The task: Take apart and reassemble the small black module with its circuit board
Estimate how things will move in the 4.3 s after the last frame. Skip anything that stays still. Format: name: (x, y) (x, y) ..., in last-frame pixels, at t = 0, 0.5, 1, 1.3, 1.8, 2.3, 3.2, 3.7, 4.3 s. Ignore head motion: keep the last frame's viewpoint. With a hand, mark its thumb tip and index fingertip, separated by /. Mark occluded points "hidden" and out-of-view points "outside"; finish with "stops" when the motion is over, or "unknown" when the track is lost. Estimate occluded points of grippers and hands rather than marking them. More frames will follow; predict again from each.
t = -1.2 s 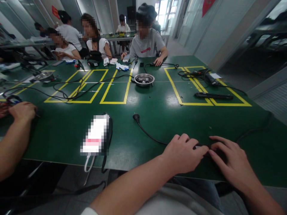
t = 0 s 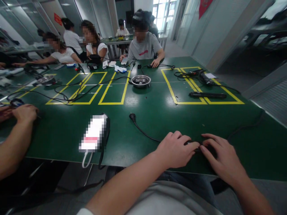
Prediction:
black module cover with white label: (188, 143) (188, 135) (170, 126) (169, 123) (167, 123) (164, 120) (170, 121) (167, 124) (167, 122)
corded black module with circuit board: hidden (190, 144) (178, 134) (175, 131) stops
left hand: (195, 152)/(197, 145) (185, 140)/(187, 133) (170, 127)/(161, 128) (167, 124)/(158, 130) (167, 124)/(157, 128) (164, 124)/(165, 118) (167, 127)/(170, 122) (168, 125)/(159, 132) (166, 125)/(166, 120)
right hand: (199, 146)/(202, 148) (200, 140)/(195, 143) (188, 131)/(191, 137) (189, 126)/(190, 134) (186, 127)/(190, 135) (190, 127)/(187, 132) (188, 128)/(188, 134) stops

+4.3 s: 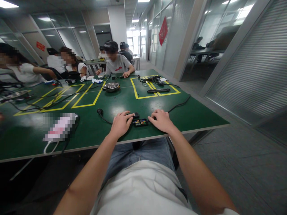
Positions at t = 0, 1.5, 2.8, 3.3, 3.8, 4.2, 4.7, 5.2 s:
black module cover with white label: (133, 115) (132, 116) (142, 120) (133, 117) (133, 115) (133, 115) (133, 115) (129, 114)
left hand: (131, 118)/(133, 114) (131, 117)/(128, 125) (139, 124)/(143, 120) (130, 118)/(132, 115) (130, 117)/(126, 125) (130, 117)/(127, 124) (131, 118)/(127, 124) (129, 116)/(130, 112)

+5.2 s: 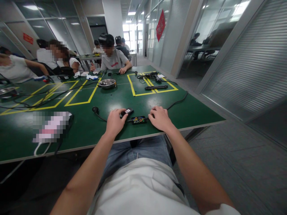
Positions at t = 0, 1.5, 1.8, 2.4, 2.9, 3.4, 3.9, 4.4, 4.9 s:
black module cover with white label: (127, 112) (129, 113) (129, 113) (128, 111) (140, 117) (141, 117) (129, 113) stops
left hand: (127, 114)/(127, 110) (129, 116)/(125, 123) (129, 115)/(125, 123) (127, 113)/(129, 109) (138, 122)/(142, 117) (138, 123)/(141, 117) (126, 116)/(128, 112) (128, 115)/(126, 120) (128, 115)/(128, 112)

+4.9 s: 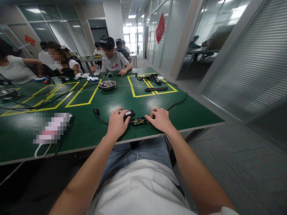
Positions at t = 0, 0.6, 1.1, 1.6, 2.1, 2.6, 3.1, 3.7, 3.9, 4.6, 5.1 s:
black module cover with white label: (128, 113) (141, 119) (137, 117) (128, 115) (128, 115) (128, 115) (141, 119) (131, 114) stops
left hand: (128, 117)/(128, 114) (136, 124)/(142, 119) (134, 120)/(137, 113) (128, 117)/(127, 118) (128, 115)/(124, 122) (130, 118)/(126, 116) (138, 121)/(141, 118) (132, 117)/(134, 114) (129, 116)/(130, 115) (131, 117)/(128, 122) (131, 117)/(133, 113)

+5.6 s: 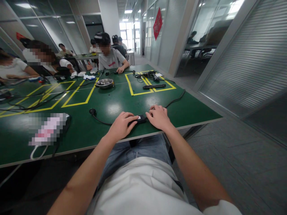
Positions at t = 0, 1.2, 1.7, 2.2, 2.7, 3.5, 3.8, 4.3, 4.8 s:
black module cover with white label: (139, 118) (130, 114) (130, 114) (130, 113) (130, 113) (138, 117) (136, 116) (136, 117) (129, 114)
left hand: (136, 122)/(140, 118) (126, 114)/(124, 121) (127, 114)/(124, 121) (127, 114)/(124, 122) (128, 115)/(125, 119) (135, 120)/(138, 119) (133, 119)/(136, 117) (132, 119)/(135, 117) (126, 115)/(126, 115)

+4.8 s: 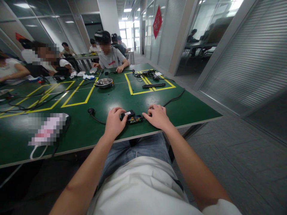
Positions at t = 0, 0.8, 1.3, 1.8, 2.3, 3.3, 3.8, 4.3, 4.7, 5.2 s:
black module cover with white label: (128, 113) (129, 113) (128, 111) (136, 118) (136, 117) (129, 114) (129, 114) (129, 113) (128, 111) (136, 118)
left hand: (126, 115)/(126, 114) (126, 115)/(126, 114) (127, 114)/(130, 110) (134, 121)/(139, 118) (135, 121)/(139, 119) (126, 114)/(126, 116) (127, 113)/(123, 122) (127, 115)/(129, 113) (128, 114)/(129, 111) (133, 120)/(136, 118)

